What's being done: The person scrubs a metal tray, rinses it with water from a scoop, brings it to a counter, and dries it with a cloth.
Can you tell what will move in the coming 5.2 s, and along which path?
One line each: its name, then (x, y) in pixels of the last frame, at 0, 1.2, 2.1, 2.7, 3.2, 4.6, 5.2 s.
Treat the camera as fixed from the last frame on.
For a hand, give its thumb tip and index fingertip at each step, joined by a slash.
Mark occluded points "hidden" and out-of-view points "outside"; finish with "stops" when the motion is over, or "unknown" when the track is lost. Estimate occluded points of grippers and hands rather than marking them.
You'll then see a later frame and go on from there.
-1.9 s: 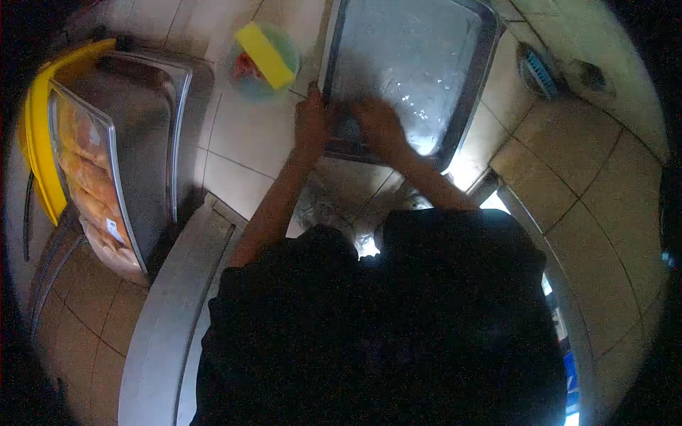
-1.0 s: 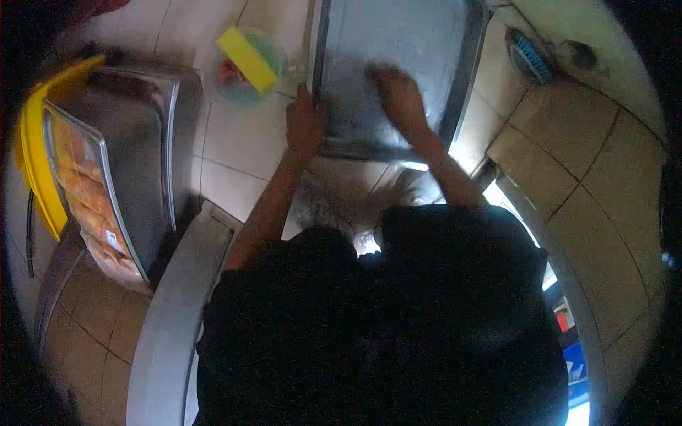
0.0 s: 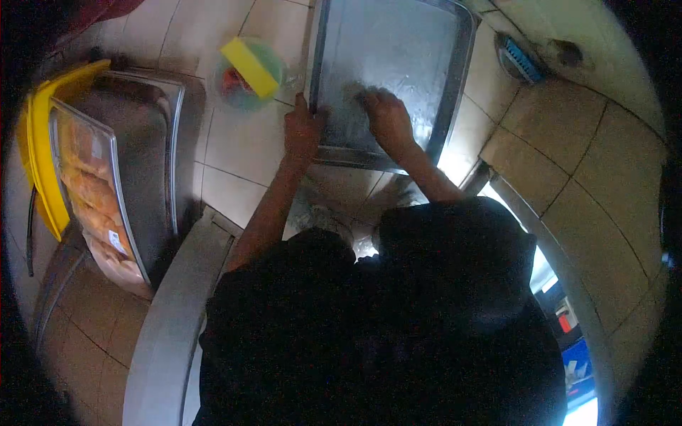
rectangular metal tray: (389, 77) (383, 80) (386, 78) (399, 89) (398, 92) (394, 97) (388, 99)
dark steel wool scrubber: (367, 98) (427, 74) (406, 160) (412, 154) (421, 138) (395, 169) (407, 149)
left hand: (326, 111)/(302, 98) (316, 111)/(295, 93) (382, 179)/(388, 166) (384, 176)/(389, 165) (387, 174)/(388, 170) (382, 172)/(386, 165) (378, 173)/(380, 167)
right hand: (375, 108)/(367, 92) (431, 93)/(429, 89) (421, 169)/(411, 162) (421, 165)/(415, 155) (422, 154)/(420, 147) (399, 174)/(396, 169) (407, 160)/(408, 158)

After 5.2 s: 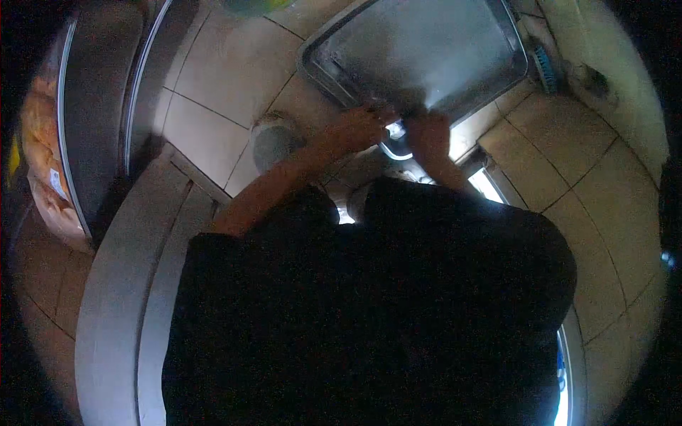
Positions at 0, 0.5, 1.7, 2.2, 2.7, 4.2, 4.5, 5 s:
rectangular metal tray: (415, 58) (420, 57) (418, 60) (419, 59) (422, 63) (430, 69) stops
dark steel wool scrubber: (416, 115) (423, 111) (417, 110) (405, 115) (446, 120) (457, 110) (455, 111) (476, 103)
left hand: (383, 131)/(384, 126) (381, 134)/(389, 125) (384, 127)/(387, 123) (376, 133)/(381, 128) (380, 136)/(382, 129) (374, 136)/(376, 132) (374, 135)/(377, 133) (372, 144)/(376, 135)
right hand: (412, 127)/(414, 125) (426, 127)/(429, 124) (417, 128)/(415, 120) (410, 133)/(409, 121) (445, 126)/(445, 115) (452, 126)/(453, 121) (462, 126)/(463, 118) (459, 117)/(462, 115)

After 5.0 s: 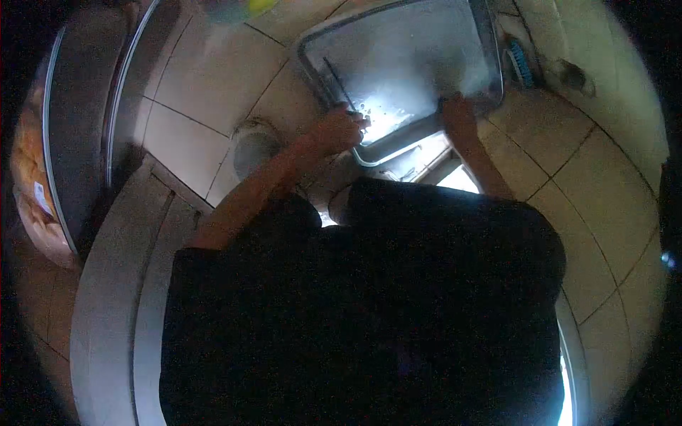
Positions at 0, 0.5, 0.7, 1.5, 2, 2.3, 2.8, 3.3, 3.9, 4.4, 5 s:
dark steel wool scrubber: (450, 102) (429, 120) (460, 110) (432, 110) (473, 108) (472, 103) (461, 108) (433, 106) (437, 99) (418, 107) (408, 109)
left hand: (350, 148)/(353, 139) (353, 138)/(355, 136) (352, 135)/(353, 134) (363, 141)/(368, 143) (350, 133)/(353, 130) (350, 133)/(353, 128) (356, 135)/(355, 133) (354, 135)/(361, 129) (348, 141)/(354, 133) stops
right hand: (434, 116)/(437, 114) (428, 122)/(430, 115) (448, 119)/(448, 111) (429, 126)/(430, 120) (459, 116)/(459, 109) (454, 114)/(457, 108) (452, 118)/(454, 116) (420, 122)/(418, 110) (428, 112)/(428, 107) (420, 120)/(416, 108) (412, 121)/(409, 106)

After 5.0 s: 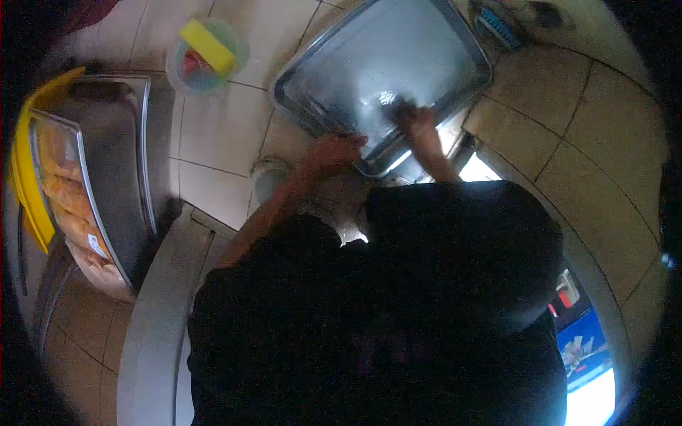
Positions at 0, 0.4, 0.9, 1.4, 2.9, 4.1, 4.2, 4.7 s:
dark steel wool scrubber: (403, 113) (388, 68) (366, 45) (348, 74) (426, 47) (429, 46) (417, 63) (439, 53)
right hand: (411, 124)/(403, 110) (396, 81)/(388, 71) (360, 55)/(358, 47) (342, 84)/(342, 71) (419, 55)/(422, 51) (422, 52)/(426, 49) (415, 60)/(421, 58) (432, 61)/(437, 57)

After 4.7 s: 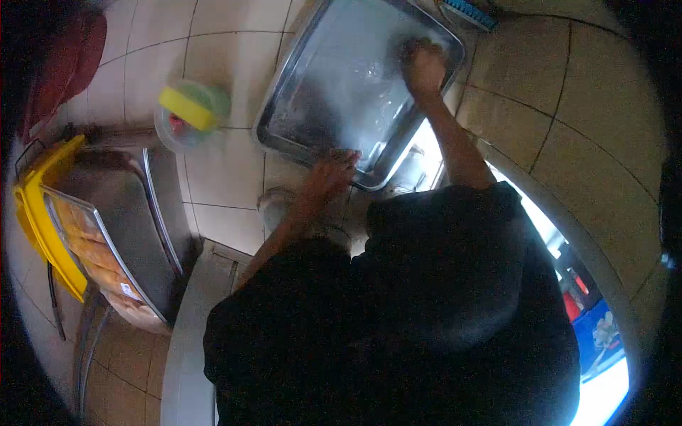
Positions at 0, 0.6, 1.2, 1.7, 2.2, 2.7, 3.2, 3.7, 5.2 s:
rectangular metal tray: (359, 85) (359, 79) (355, 73) (344, 69) (348, 75) stops
dark steel wool scrubber: (411, 52) (419, 36) (413, 51) (412, 51) (427, 46) (419, 70) (430, 37) (375, 80) (404, 43)
left hand: (346, 179)/(351, 169) (348, 175)/(354, 162) (354, 179)/(360, 167) (348, 135)/(345, 83) (347, 142)/(346, 86) (347, 139)/(348, 83) (347, 141)/(346, 86) stops
right hand: (406, 62)/(411, 56) (406, 41)/(413, 40) (410, 63)/(410, 50) (414, 63)/(414, 56) (431, 61)/(428, 54) (421, 71)/(420, 64) (427, 52)/(427, 46) (383, 89)/(378, 78) (399, 69)/(397, 57)

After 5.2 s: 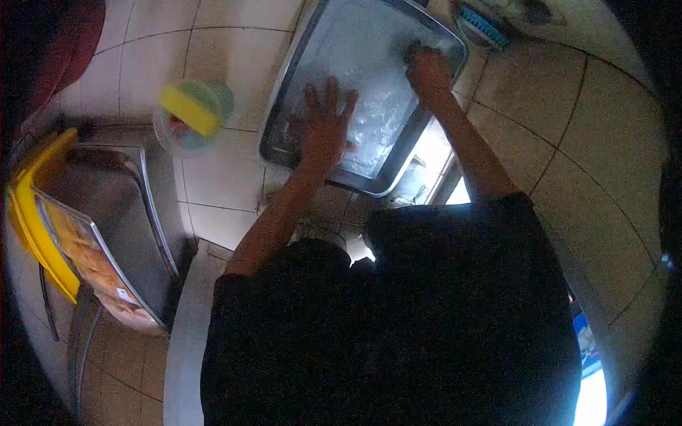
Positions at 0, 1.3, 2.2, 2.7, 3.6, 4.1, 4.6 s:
dark steel wool scrubber: (416, 54) (413, 58) (420, 50) (401, 83) (426, 86) (398, 42) (374, 47)
right hand: (408, 80)/(407, 68) (411, 73)/(413, 65) (414, 66)/(417, 62) (409, 88)/(413, 81) (429, 84)/(431, 80) (401, 50)/(401, 49) (379, 54)/(375, 44)

